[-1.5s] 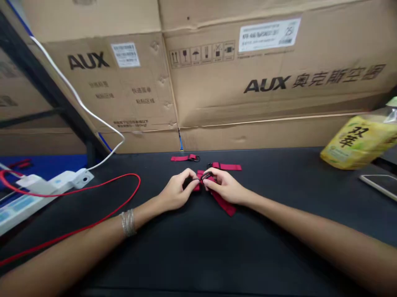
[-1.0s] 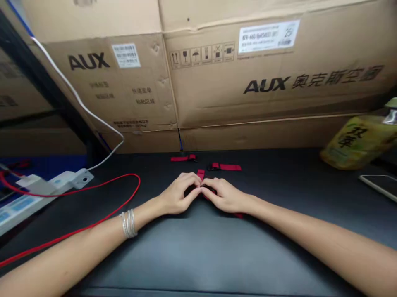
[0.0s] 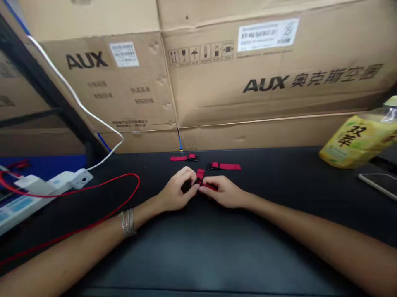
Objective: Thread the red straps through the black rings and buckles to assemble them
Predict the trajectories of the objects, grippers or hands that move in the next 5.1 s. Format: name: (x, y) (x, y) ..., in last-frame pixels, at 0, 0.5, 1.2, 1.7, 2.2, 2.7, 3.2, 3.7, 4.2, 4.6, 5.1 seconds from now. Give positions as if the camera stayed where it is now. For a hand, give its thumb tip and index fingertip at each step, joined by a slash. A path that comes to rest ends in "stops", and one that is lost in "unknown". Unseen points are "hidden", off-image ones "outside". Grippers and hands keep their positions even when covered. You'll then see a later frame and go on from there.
red strap with black ring and buckle: (206, 186) (198, 189) (204, 188) (207, 188) (207, 187) (206, 189) (205, 193) (205, 191) stops
left hand: (198, 184)/(193, 188) (194, 178)/(196, 180) (197, 188)/(198, 188) (203, 196)/(199, 192) (200, 191)/(200, 188) (195, 181)/(200, 181) (192, 178)/(199, 178) (196, 184)/(201, 184) (196, 179)/(201, 186) (197, 182)/(202, 183) (198, 184)/(199, 184)
right hand: (198, 189)/(207, 195) (198, 195)/(200, 199) (205, 183)/(202, 187) (206, 184)/(202, 188) (205, 186)/(201, 188) (201, 192)/(197, 189) (210, 205)/(194, 184) (198, 199)/(200, 196) (202, 189)/(210, 193) (202, 191)/(207, 194) (201, 195)/(209, 197)

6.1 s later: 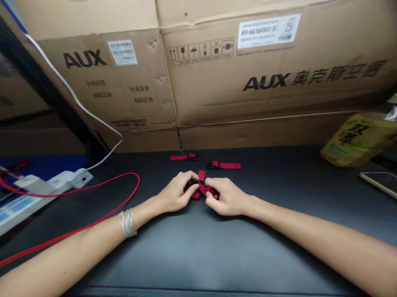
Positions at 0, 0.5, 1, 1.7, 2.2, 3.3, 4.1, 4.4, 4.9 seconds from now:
red strap with black buckle: (200, 181) (200, 181) (200, 182) (200, 182) (199, 183) (198, 183) (199, 185) (198, 186) (200, 191)
right hand: (208, 197)/(211, 197) (202, 198)/(209, 199) (203, 197)/(210, 198) (206, 197)/(213, 197) (206, 198)/(212, 199) (204, 200)/(210, 200) (202, 195)/(209, 198) (201, 194)/(208, 198) (202, 188)/(209, 193)

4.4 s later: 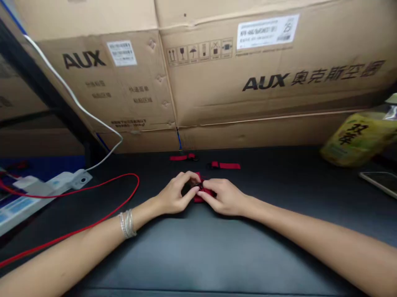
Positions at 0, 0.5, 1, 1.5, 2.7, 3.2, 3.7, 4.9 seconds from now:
red strap with black ring and buckle: (207, 191) (204, 184) (199, 184) (202, 181) (202, 181) (201, 181) (197, 182) (200, 185)
left hand: (197, 189)/(200, 184) (195, 186)/(198, 180) (194, 180)/(197, 180) (195, 181)/(196, 179) (196, 180)/(197, 181) (197, 183)/(197, 183) (195, 177)/(195, 180) (195, 185)/(196, 185)
right hand: (200, 194)/(208, 198) (202, 188)/(209, 194) (201, 191)/(205, 192) (206, 181)/(200, 177) (204, 182)/(205, 181) (207, 181)/(206, 180) (203, 189)/(201, 190) (204, 189)/(203, 189)

